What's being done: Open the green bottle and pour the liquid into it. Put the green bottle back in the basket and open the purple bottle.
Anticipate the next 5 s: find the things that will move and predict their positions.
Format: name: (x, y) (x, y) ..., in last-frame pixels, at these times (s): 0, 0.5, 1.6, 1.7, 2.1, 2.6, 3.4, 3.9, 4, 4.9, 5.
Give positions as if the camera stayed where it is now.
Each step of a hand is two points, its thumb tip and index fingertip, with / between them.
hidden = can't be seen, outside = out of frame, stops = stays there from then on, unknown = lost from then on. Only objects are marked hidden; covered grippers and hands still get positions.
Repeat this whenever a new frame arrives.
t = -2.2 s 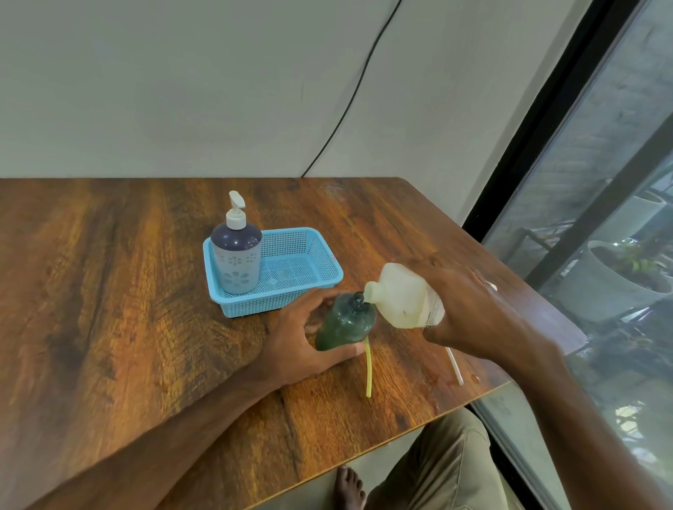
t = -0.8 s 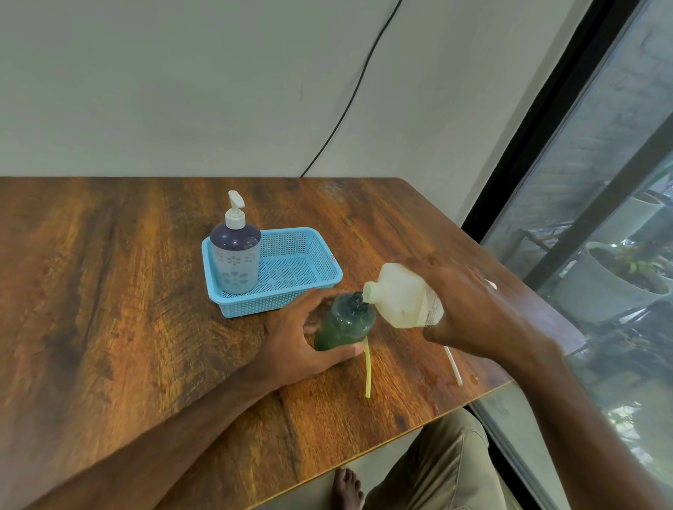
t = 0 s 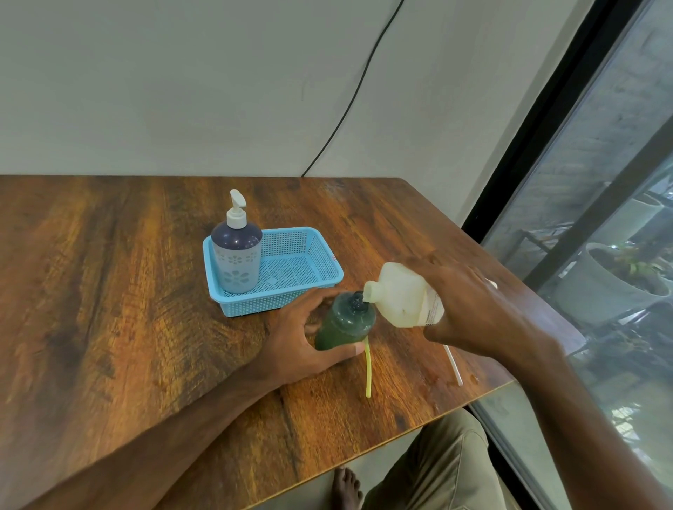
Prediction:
translucent white refill bottle: (406, 297) (406, 295) (403, 297) (403, 296) (403, 297) (403, 298) (410, 305) (424, 293) (427, 291) (440, 285) (440, 285)
green pump with yellow tube: (368, 355) (368, 355) (368, 355) (368, 355) (368, 355) (368, 355) (368, 355) (368, 355) (368, 355) (362, 318) (365, 389)
right hand: (414, 328)/(398, 254) (416, 325)/(397, 253) (416, 326)/(395, 256) (416, 326)/(396, 257) (415, 326)/(396, 257) (414, 329)/(394, 254) (397, 346)/(412, 290) (393, 311)/(429, 272) (395, 309)/(431, 274) (361, 324)/(363, 299) (352, 325)/(355, 305)

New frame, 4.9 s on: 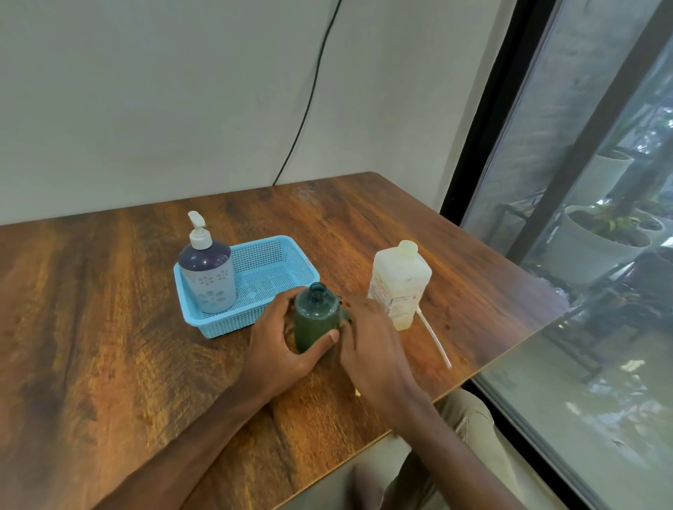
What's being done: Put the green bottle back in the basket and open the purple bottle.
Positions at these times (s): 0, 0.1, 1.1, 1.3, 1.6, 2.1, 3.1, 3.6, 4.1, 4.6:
green pump with yellow tube: (345, 319) (358, 388) (348, 232) (338, 225) (320, 249) (316, 268) (322, 278) stops
right hand: (342, 325)/(341, 300) (335, 327)/(335, 306) (356, 226)/(362, 179) (348, 218)/(355, 171) (322, 247)/(320, 217) (320, 273)/(312, 254) (313, 294)/(320, 259) (301, 301)/(322, 263) (307, 298)/(323, 257) (311, 298)/(323, 262)

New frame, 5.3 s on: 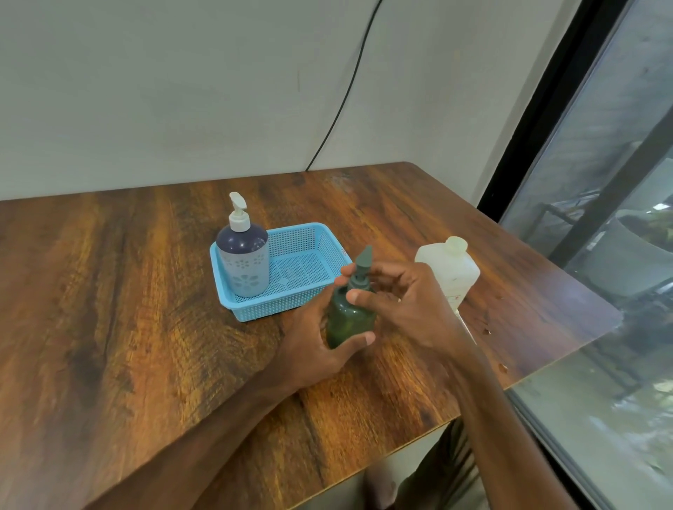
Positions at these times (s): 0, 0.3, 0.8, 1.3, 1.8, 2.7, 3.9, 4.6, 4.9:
green bottle: (350, 318) (348, 321) (352, 315) (345, 239) (305, 244) stops
green pump with yellow tube: (360, 277) (362, 278) (362, 275) (366, 192) (310, 211) stops
purple bottle with floral label: (245, 260) (245, 260) (245, 260) (245, 260) (245, 260) (247, 247) (346, 321) stops
white pump with tube: (239, 218) (239, 218) (239, 218) (239, 218) (239, 218) (241, 205) (357, 284) stops
left hand: (373, 331)/(359, 281) (371, 332)/(357, 280) (327, 313)/(326, 263) (295, 303)/(300, 260) (294, 290)/(286, 256) (207, 252)/(203, 247) (372, 342)/(342, 276) (364, 339)/(342, 270) (362, 340)/(342, 272)
right hand: (354, 293)/(350, 272) (347, 292)/(358, 266) (348, 326)/(366, 286) (318, 254)/(354, 211) (287, 256)/(309, 230) (225, 258)/(256, 214) (352, 299)/(373, 269) (350, 293)/(348, 286) (347, 294)/(365, 271)

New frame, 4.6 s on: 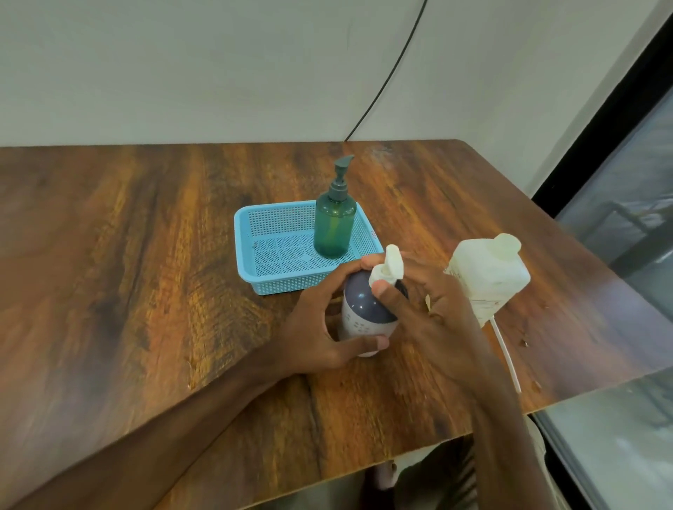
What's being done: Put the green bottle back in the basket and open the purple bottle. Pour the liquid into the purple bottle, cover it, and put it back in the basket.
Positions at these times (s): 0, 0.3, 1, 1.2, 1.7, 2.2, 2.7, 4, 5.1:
white pump with tube: (385, 274) (382, 276) (383, 272) (384, 275) (385, 274) (385, 273) (383, 272) (451, 190) (405, 328)
right hand: (375, 284)/(375, 276) (371, 285)/(396, 262) (378, 285)/(407, 243) (368, 282)/(402, 249) (379, 286)/(400, 249) (368, 288)/(401, 246) (380, 281)/(398, 246) (446, 192)/(470, 152) (421, 321)/(427, 298)

